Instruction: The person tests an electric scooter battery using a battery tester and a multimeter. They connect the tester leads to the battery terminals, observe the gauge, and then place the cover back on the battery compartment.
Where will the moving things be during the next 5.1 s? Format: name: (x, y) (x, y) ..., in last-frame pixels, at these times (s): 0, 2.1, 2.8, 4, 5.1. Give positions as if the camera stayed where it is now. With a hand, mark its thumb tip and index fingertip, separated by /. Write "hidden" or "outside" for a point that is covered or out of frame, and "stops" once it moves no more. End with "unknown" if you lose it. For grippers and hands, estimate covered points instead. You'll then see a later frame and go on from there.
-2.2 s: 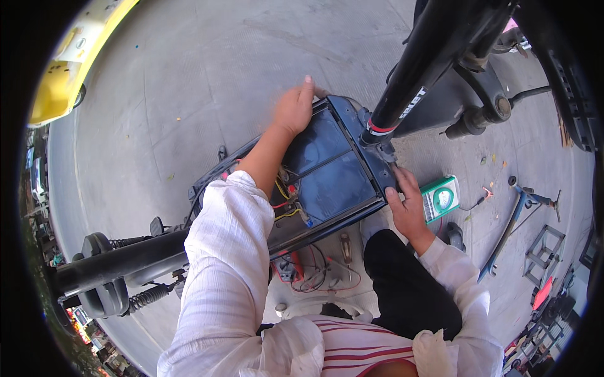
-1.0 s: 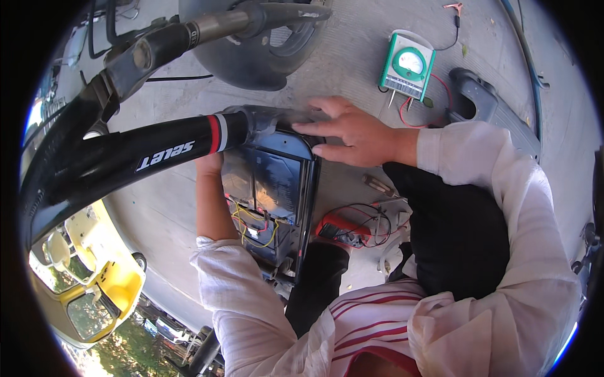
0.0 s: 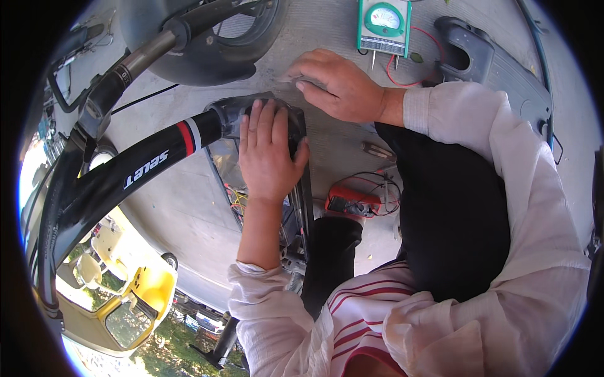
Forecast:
left hand: (300, 138)/(282, 105) (298, 212)/(292, 208) (295, 211)/(293, 208) (297, 208)/(297, 208) (299, 214)/(299, 201)
right hand: (305, 91)/(292, 82) (231, 310)/(219, 278) (216, 289)/(210, 252) (233, 280)/(223, 256) (241, 270)/(228, 242)

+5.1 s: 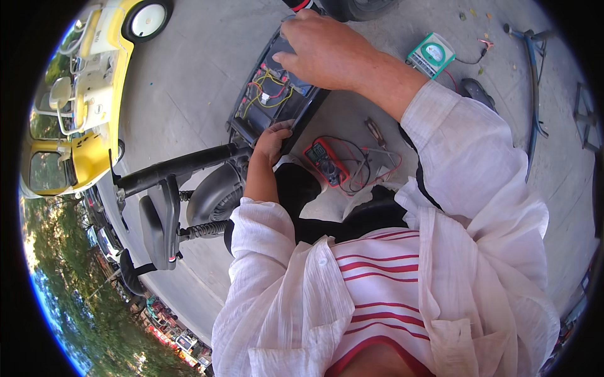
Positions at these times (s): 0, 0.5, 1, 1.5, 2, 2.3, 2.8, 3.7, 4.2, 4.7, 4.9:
left hand: (290, 129)/(295, 123) (299, 117)/(299, 115) (305, 106)/(306, 101) (306, 105)/(307, 101) (313, 102)/(307, 106) (329, 100)/(311, 99) (296, 143)/(280, 142) (278, 50)/(269, 55) (281, 44)/(280, 45) (283, 50)/(285, 49) (285, 45)/(283, 45)
right hand: (281, 56)/(293, 37) (279, 65)/(286, 46) (285, 61)/(299, 43) (284, 63)/(297, 44) (283, 69)/(292, 45) (287, 70)/(299, 49) (281, 88)/(287, 65) (303, 127)/(302, 107) (305, 130)/(308, 111) (321, 123)/(320, 102) (324, 122)/(324, 102)

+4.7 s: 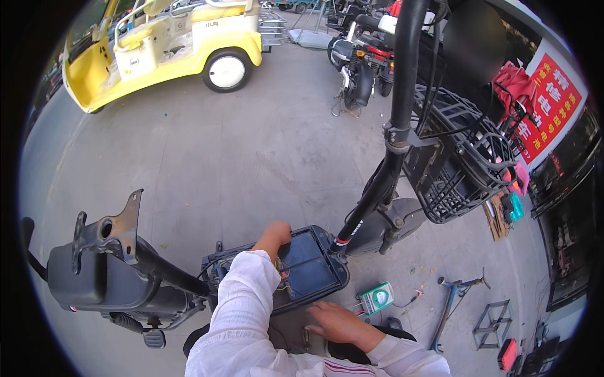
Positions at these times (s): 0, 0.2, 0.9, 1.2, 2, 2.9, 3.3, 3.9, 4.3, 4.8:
left hand: (285, 237)/(286, 235) (292, 236)/(289, 233) (278, 236)/(286, 229) (272, 239)/(283, 233) (268, 240)/(278, 234) (266, 243)/(277, 235) (273, 239)/(284, 232) (278, 241)/(287, 232) (264, 245)/(273, 236) (278, 241)/(289, 232)
right hand: (308, 328)/(311, 313) (308, 328)/(312, 313) (312, 336)/(319, 314) (319, 339)/(330, 323) (324, 333)/(334, 318) (312, 325)/(320, 311) (312, 325)/(319, 312) (310, 326)/(318, 313) (308, 327)/(316, 314) (305, 330)/(313, 317)

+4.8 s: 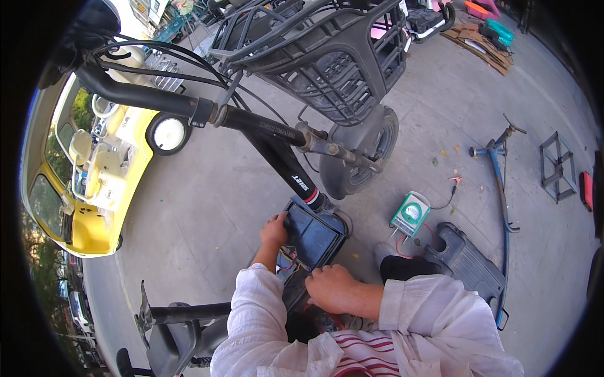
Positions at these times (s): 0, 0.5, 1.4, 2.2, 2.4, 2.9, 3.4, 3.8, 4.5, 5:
left hand: (279, 228)/(284, 214) (270, 239)/(275, 224) (264, 242)/(271, 229) (267, 230)/(278, 218) (266, 231)/(276, 220) (267, 232)/(274, 222) (267, 228)/(275, 220) (273, 214)/(280, 205) (280, 218)/(272, 220) (278, 220)/(273, 218)

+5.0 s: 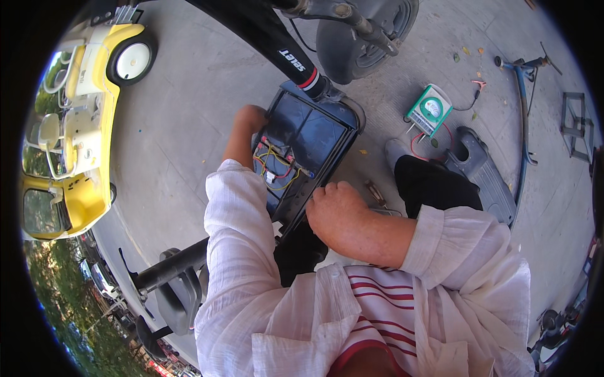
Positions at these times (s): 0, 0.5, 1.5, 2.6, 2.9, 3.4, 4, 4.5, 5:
dark gray ribbed plastic battery cover: (481, 173) (481, 173) (481, 173) (481, 173) (481, 173) (477, 187) (476, 184) (478, 181) (489, 178)
left hand: (269, 116)/(262, 114) (323, 124)/(305, 103) (257, 133)/(234, 121) (277, 202)/(274, 189) (270, 212)/(265, 201) (269, 217)/(265, 207) (266, 228)/(261, 219) (283, 230)/(275, 219) (287, 227)/(278, 215)
right hand: (328, 220)/(326, 209) (320, 225)/(322, 207) (307, 170)/(322, 149) (485, 236)/(481, 238) (471, 246)/(467, 250) (464, 211)/(458, 211) (469, 203)/(460, 203) (485, 209)/(472, 208) (499, 195)/(493, 188)

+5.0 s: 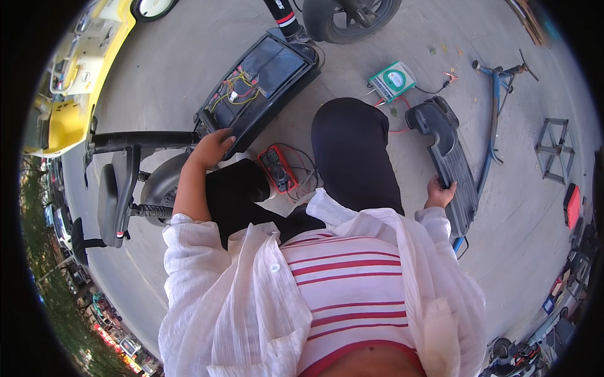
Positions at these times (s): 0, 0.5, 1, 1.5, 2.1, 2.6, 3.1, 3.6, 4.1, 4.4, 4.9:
dark gray ribbed plastic battery cover: (447, 162) (468, 155) (474, 132) (476, 116) (456, 59) (269, 67) (241, 56) (214, 51) (220, 62) (229, 74) (247, 90)
left hand: (233, 139)/(230, 131) (233, 138)/(230, 128) (231, 142)/(228, 130) (226, 147)/(223, 133) (213, 144)/(212, 132) (161, 147)/(180, 140) (160, 137)/(183, 132) (164, 142)/(183, 139) (165, 144)/(181, 141) (174, 145)/(184, 141) (190, 146)/(198, 147)
right hand: (456, 182)/(451, 174) (474, 175)/(471, 171) (487, 164)/(480, 159) (492, 156)/(485, 152) (509, 142)/(503, 133) (277, 99)/(280, 88) (214, 92)/(219, 90) (194, 82)/(198, 87) (214, 74)/(215, 77) (230, 80)/(231, 82) (251, 93)/(253, 98)

